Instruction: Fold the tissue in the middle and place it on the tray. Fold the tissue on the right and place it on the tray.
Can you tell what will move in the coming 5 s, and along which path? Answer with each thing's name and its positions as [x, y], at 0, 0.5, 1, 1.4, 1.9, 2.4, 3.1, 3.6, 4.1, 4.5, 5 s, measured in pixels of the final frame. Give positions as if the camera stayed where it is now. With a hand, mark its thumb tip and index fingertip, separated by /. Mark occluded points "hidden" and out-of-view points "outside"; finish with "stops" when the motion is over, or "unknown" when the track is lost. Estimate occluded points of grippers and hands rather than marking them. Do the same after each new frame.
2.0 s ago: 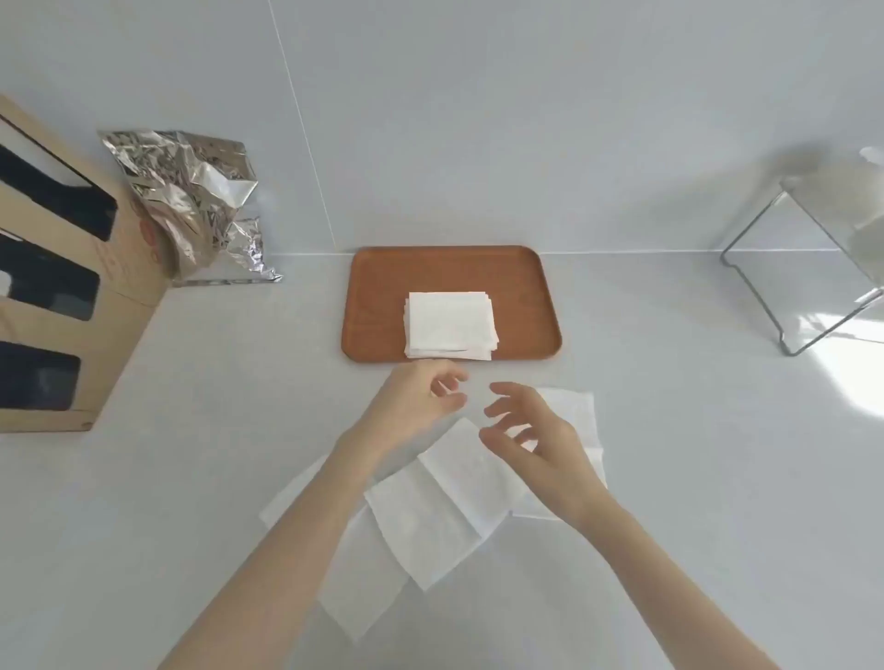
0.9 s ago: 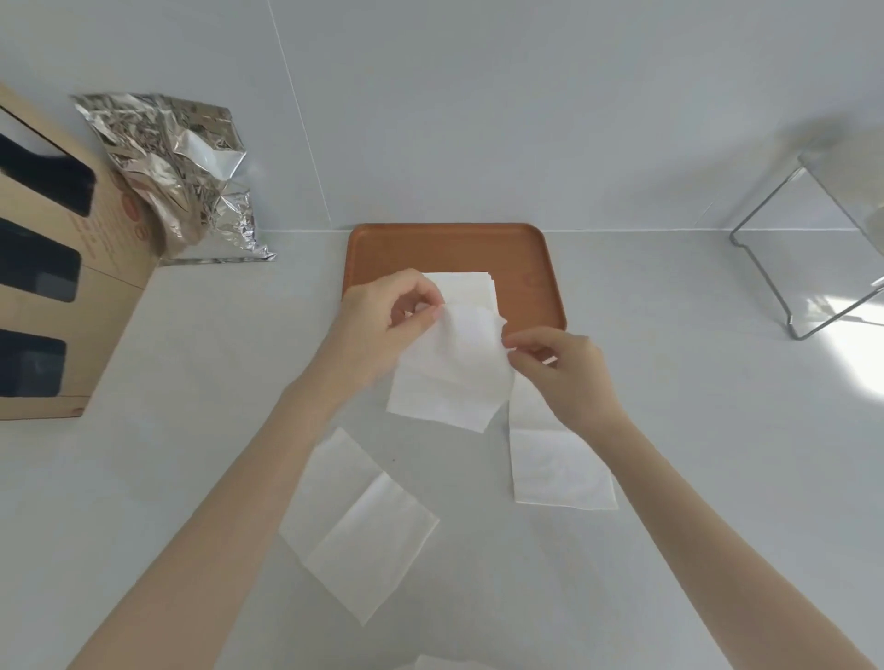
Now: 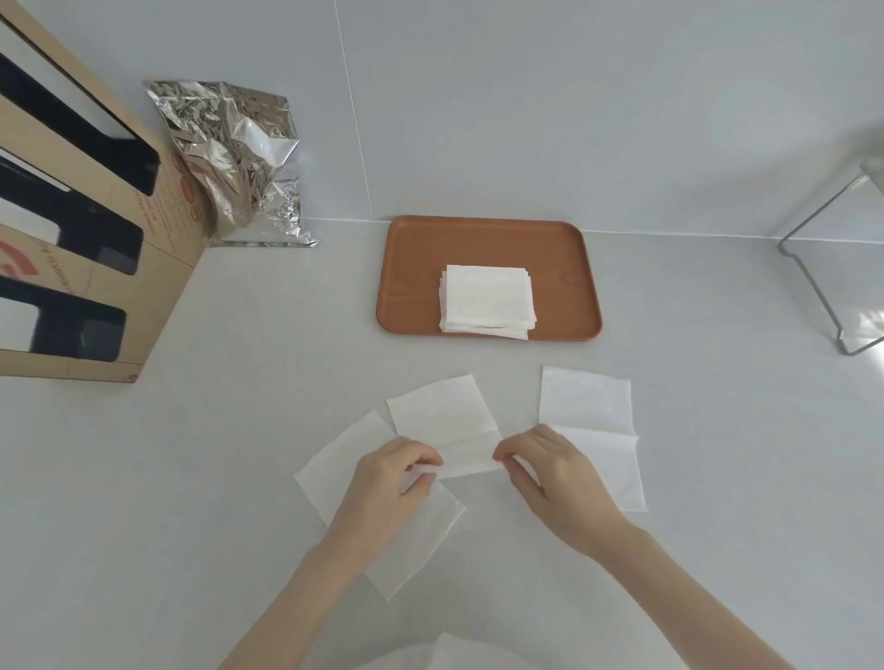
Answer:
white tissue: [447, 427] [449, 409] [446, 404] [475, 386] [491, 284] [506, 285] [492, 288] stops
white tissue: [594, 432] [594, 432] [594, 432] [594, 432] [594, 432] [594, 432] [588, 431] [516, 335] [488, 423] [489, 397] [483, 398]
left hand: [429, 472]/[443, 466] [409, 399]/[414, 372] [432, 446]/[434, 441] [440, 392]/[446, 390] [464, 266]/[467, 274] [507, 274]/[509, 265] [545, 369]/[543, 372] [481, 309]/[493, 297] [458, 472]/[465, 469] [449, 374]/[453, 378] [446, 383]/[446, 370]
right hand: [512, 458]/[498, 460] [475, 378]/[458, 364] [490, 419]/[490, 424] [511, 364]/[504, 369] [523, 267]/[522, 271] [552, 267]/[547, 266] [615, 389]/[613, 391] [568, 317]/[561, 311] [539, 478]/[530, 474] [528, 383]/[526, 376] [518, 386]/[515, 366]

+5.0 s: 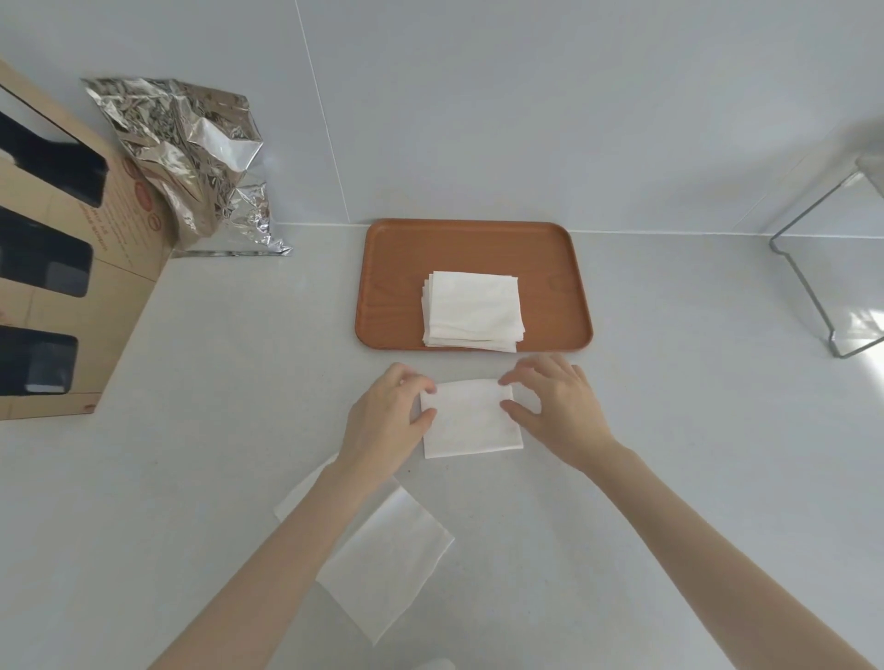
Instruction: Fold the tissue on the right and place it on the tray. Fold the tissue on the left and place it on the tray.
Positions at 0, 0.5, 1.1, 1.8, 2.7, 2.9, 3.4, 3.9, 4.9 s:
white tissue: [471, 419] [469, 414] [482, 304] [476, 300] stops
white tissue: [370, 541] [370, 541] [370, 541] [370, 541] [421, 499] [454, 412] [478, 456] [480, 437] [494, 418]
left hand: [431, 405]/[431, 390] [432, 447]/[431, 459] [443, 273]/[446, 276] [388, 349]/[393, 342] [368, 453]/[376, 448] [409, 371]/[414, 372] [447, 518]/[449, 514] [438, 410]/[438, 405] [448, 402]/[455, 407]
right hand: [507, 404]/[503, 383] [514, 439]/[513, 448] [514, 268]/[510, 271] [437, 310]/[431, 314] [452, 420]/[435, 416] [498, 357]/[485, 359] [539, 510]/[531, 511] [520, 410]/[517, 408] [543, 387]/[534, 397]

